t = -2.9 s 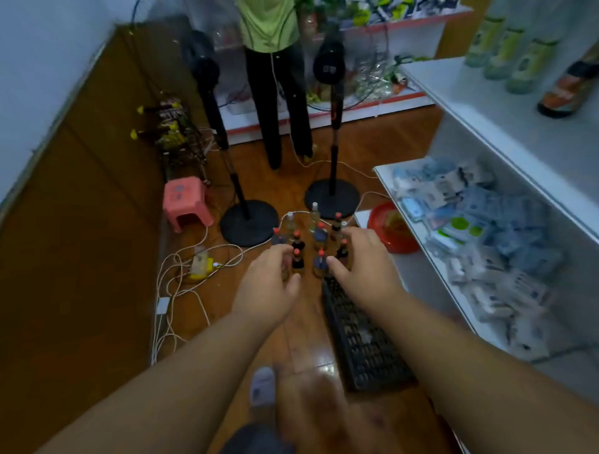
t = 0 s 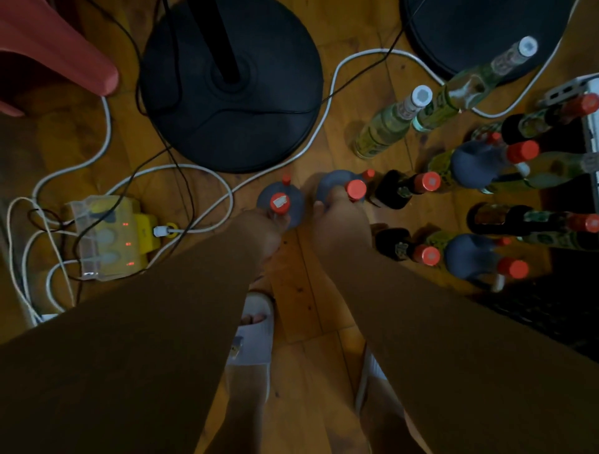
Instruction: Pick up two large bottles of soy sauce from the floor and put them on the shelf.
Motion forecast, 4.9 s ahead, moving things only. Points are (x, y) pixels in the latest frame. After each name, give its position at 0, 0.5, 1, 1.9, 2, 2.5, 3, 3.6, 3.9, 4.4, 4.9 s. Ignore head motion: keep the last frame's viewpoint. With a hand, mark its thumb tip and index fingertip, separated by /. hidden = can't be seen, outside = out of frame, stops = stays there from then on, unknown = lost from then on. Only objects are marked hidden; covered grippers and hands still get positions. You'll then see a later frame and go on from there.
right hand: (319, 201)/(325, 199) (338, 192)/(336, 204) unknown

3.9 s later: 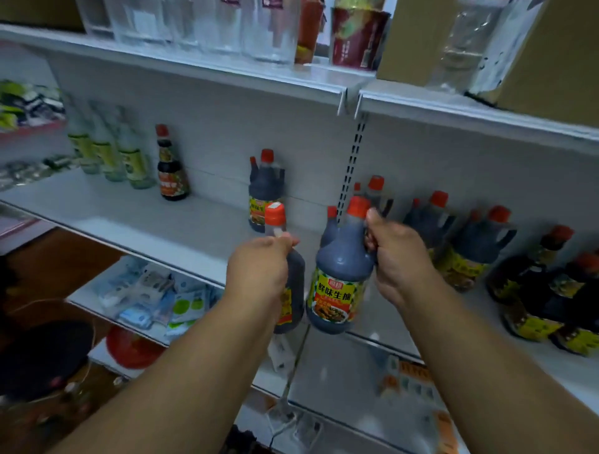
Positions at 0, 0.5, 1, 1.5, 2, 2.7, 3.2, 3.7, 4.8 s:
large soy sauce jug with sticker on red cap: (288, 278) (257, 237) (255, 215) (251, 208) (252, 201) (254, 200) (252, 206) (245, 200) (247, 201)
large soy sauce jug with red cap: (341, 271) (304, 231) (294, 226) (297, 212) (306, 206) stops
left hand: (292, 233)/(296, 243) (259, 204)/(265, 216) (261, 200)/(265, 206) (267, 235)/(250, 203) (270, 227)/(246, 204) (275, 225)/(246, 205) (263, 242)/(249, 215) (252, 232)/(243, 222) (248, 235)/(239, 222)
right hand: (369, 210)/(360, 226) (326, 190)/(322, 207) (310, 199)/(313, 218) (289, 215)/(312, 204) (291, 220)/(315, 215) (295, 219)/(315, 213) (274, 237)/(277, 239) (244, 221)/(258, 217) (243, 221)/(264, 217)

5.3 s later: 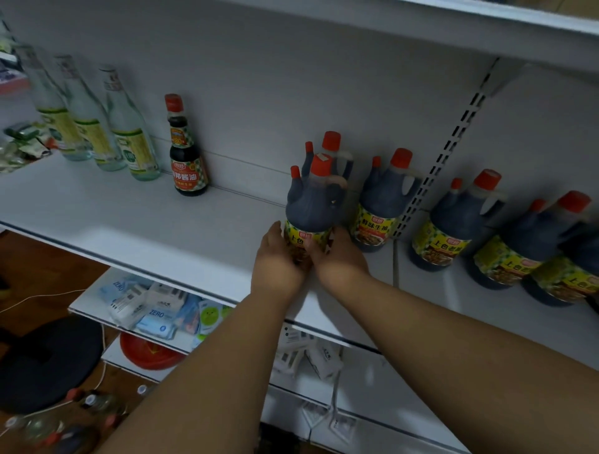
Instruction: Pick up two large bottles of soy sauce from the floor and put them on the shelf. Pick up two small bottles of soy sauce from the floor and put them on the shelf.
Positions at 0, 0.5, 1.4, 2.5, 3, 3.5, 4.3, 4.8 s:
left hand: (310, 252)/(284, 229) (293, 360)/(259, 316) outside unknown
right hand: (305, 237)/(325, 226) (314, 334)/(333, 293) outside outside outside outside outside outside

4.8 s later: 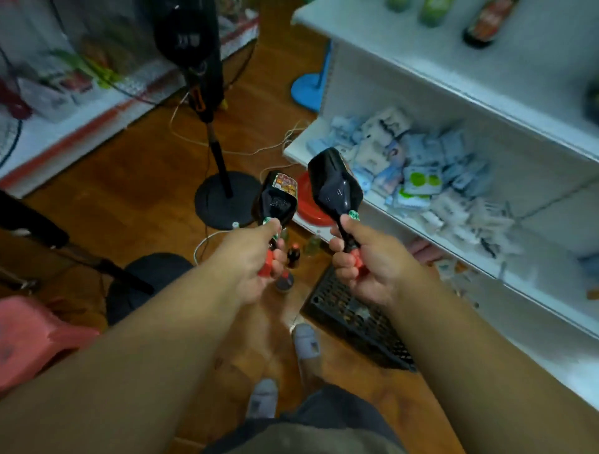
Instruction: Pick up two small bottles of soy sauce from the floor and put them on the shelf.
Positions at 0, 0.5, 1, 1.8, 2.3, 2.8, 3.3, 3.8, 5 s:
small dark soy sauce bottle: (277, 206) outside hidden outside outside outside outside outside outside
small dark soy sauce bottle: (337, 192) outside hidden outside outside outside outside outside outside
left hand: (281, 223)/(282, 233) outside unknown
right hand: (338, 217)/(337, 233) outside unknown

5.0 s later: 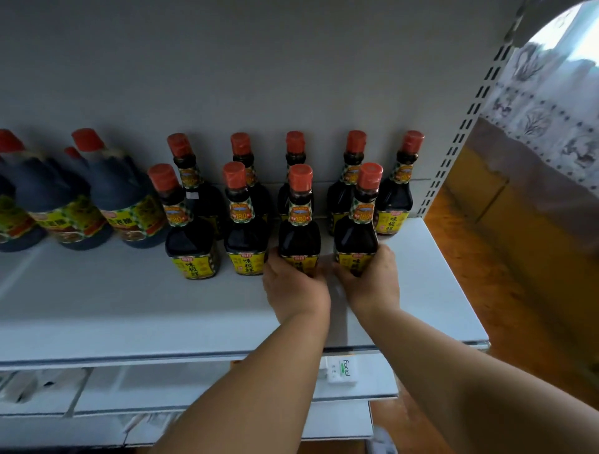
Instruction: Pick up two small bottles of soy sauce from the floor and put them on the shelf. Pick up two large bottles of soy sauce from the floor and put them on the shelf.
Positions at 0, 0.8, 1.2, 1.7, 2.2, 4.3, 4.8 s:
left hand: (320, 260)/(272, 246) (317, 261)/(271, 247) (314, 261)/(272, 247) (317, 262)/(272, 250) (296, 336)/(268, 303) outside unknown
right hand: (334, 264)/(362, 248) (333, 262)/(360, 249) (334, 262)/(358, 252) (331, 260)/(360, 249) (312, 323)/(330, 291) outside outside

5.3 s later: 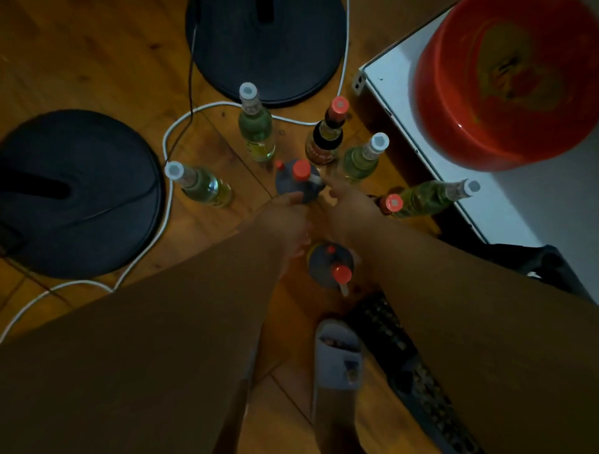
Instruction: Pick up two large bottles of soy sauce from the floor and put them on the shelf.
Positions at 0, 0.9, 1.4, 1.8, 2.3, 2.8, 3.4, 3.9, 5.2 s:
large soy sauce jug with red cap: (330, 264) (330, 264) (375, 288) outside hidden hidden hidden hidden hidden
right hand: (326, 207)/(323, 178) (336, 295)/(353, 286) unknown

